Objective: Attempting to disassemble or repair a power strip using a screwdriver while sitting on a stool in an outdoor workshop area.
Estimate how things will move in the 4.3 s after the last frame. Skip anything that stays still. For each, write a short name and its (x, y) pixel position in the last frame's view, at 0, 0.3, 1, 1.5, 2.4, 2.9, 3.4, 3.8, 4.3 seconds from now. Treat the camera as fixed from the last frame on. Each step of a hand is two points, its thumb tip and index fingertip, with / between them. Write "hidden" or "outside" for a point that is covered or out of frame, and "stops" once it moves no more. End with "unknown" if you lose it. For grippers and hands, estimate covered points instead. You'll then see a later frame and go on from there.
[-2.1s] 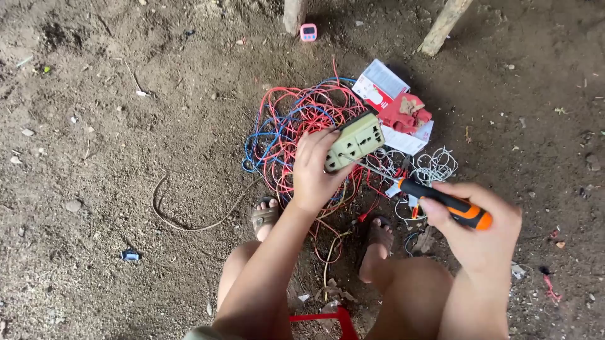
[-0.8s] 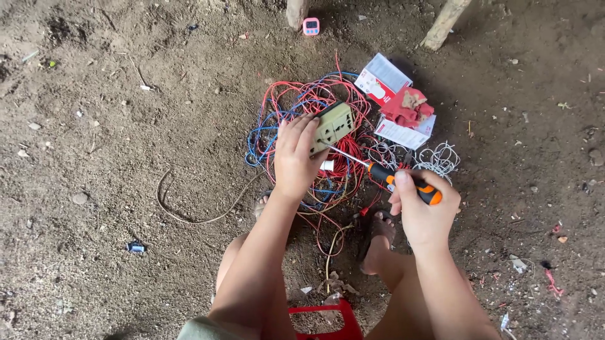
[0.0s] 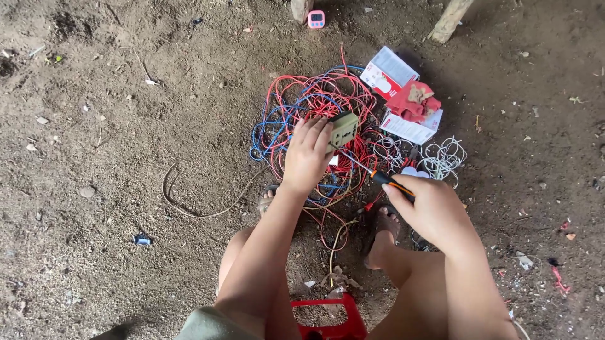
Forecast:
cream power strip: (336, 133) (331, 133) (327, 139) (331, 143) (336, 141) (331, 137) (323, 137) (327, 145) (331, 137)
left hand: (334, 148)/(332, 123) (327, 146)/(326, 125) (322, 157)/(322, 128) (326, 158)/(327, 132) (329, 151)/(333, 131) (326, 157)/(328, 127) (314, 143)/(320, 130) (319, 147)/(325, 136) (327, 154)/(325, 124)
right hand: (387, 192)/(390, 184) (385, 177)/(382, 201) (374, 185)/(381, 171) (387, 178)/(381, 187) (398, 169)/(393, 185) (390, 185)/(393, 171) (371, 185)/(377, 177) (379, 185)/(379, 182) (375, 182)/(373, 191)

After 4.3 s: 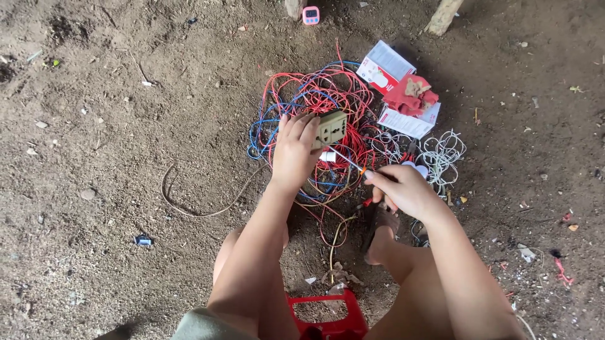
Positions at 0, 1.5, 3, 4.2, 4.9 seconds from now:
cream power strip: (324, 131) (332, 128) (328, 127) (334, 142) (330, 138)
orange and black screwdriver: (367, 174) (373, 170) stops
left hand: (320, 148)/(317, 117) (330, 144)/(323, 116) (327, 142)/(317, 113) (328, 155)/(329, 131) (327, 156)/(323, 126)
right hand: (368, 175)/(366, 184) (390, 184)/(385, 175) (390, 178)/(395, 164) (382, 178)/(386, 168) (386, 171)/(389, 164)

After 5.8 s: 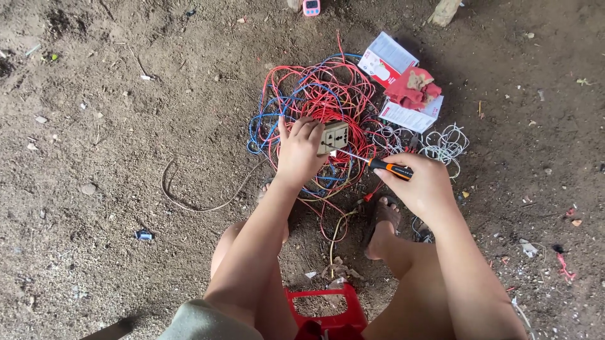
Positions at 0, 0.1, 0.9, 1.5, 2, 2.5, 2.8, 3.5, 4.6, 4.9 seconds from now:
cream power strip: (327, 138) (327, 135) (329, 139) (326, 133) (324, 147) (325, 147) (329, 147) (331, 150) (331, 145) (333, 145)
left hand: (326, 155)/(323, 126) (326, 153)/(320, 125) (322, 156)/(322, 125) (323, 153)/(319, 123) (320, 162)/(321, 134) (321, 163)/(320, 136) (324, 162)/(323, 135) (324, 167)/(326, 138) (326, 164)/(327, 131) (329, 162)/(328, 132)
right hand: (380, 176)/(385, 165) (379, 169)/(383, 162) (380, 172)/(381, 159) (374, 167)/(377, 166) (377, 170)/(381, 162) (376, 170)/(383, 164) (380, 162)/(387, 161) (383, 171)/(392, 155) (387, 168)/(397, 160) (392, 164)/(400, 160)

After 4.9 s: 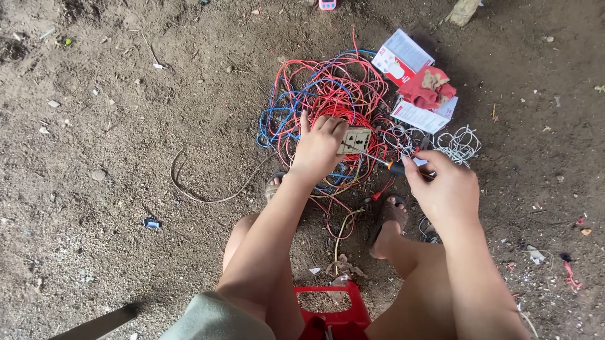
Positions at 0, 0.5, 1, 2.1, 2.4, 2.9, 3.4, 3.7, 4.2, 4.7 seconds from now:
cream power strip: (348, 141) (346, 141) (344, 142) (345, 138) (343, 139) (338, 133) (338, 137) (335, 136) (334, 137) (339, 141)
orange and black screwdriver: (395, 167) (391, 170) (388, 170) (390, 167) (387, 168) (378, 170) (378, 166) (375, 165) (371, 167) (375, 171)
left hand: (343, 158)/(344, 128) (342, 158)/(343, 129) (338, 159)/(342, 130) (337, 157)/(341, 126) (334, 157)/(339, 127) (325, 134)/(334, 123) (324, 141)/(331, 125) (320, 142)/(328, 126) (319, 138)/(327, 126) (324, 143)/(335, 131)
right hand: (410, 162)/(419, 159) (399, 184)/(401, 168) (397, 186)/(395, 169) (395, 180)/(400, 164) (390, 179)/(396, 165) (378, 175)/(379, 177) (379, 177)/(385, 168) (383, 179)/(384, 162) (374, 178)/(378, 166) (377, 179)/(380, 178)

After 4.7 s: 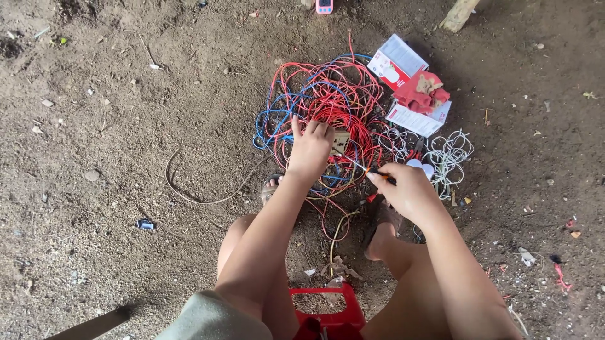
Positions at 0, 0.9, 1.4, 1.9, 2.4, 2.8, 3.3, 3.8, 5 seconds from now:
orange and black screwdriver: (371, 172) (371, 172) (372, 170) (371, 166) (370, 172) (367, 178) (367, 180) (365, 174) (368, 185)
right hand: (373, 180)/(375, 179) (368, 177)/(375, 173) (371, 176)/(384, 169) (373, 177)/(383, 167) (369, 179)/(377, 175) (366, 179)/(371, 178) (368, 173)/(370, 200) (362, 173)/(366, 168) (365, 174)/(359, 187)

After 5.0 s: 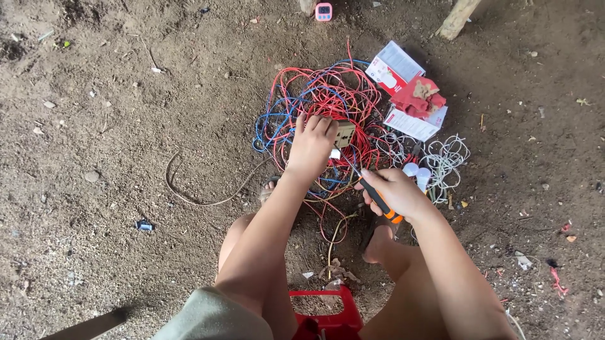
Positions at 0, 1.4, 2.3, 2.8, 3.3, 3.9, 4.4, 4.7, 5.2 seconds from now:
orange and black screwdriver: (366, 183) (355, 180) (363, 176) (370, 171) (367, 181) (374, 174) (388, 160) (393, 159) (392, 164)
left hand: (325, 138)/(335, 124) (319, 140)/(330, 129) (326, 157)/(329, 127) (324, 156)/(328, 128) (330, 152)/(334, 122) (336, 142)/(331, 110) (343, 142)/(336, 112) (346, 144)/(337, 117) (346, 147)/(343, 118)
right hand: (364, 173)/(357, 186) (356, 177)/(352, 185) (354, 179)/(360, 171) (366, 180)/(372, 166) (361, 171)/(356, 185) (375, 155)/(358, 172) (377, 163)/(371, 155) (381, 166)/(388, 142) (384, 174)/(385, 160)

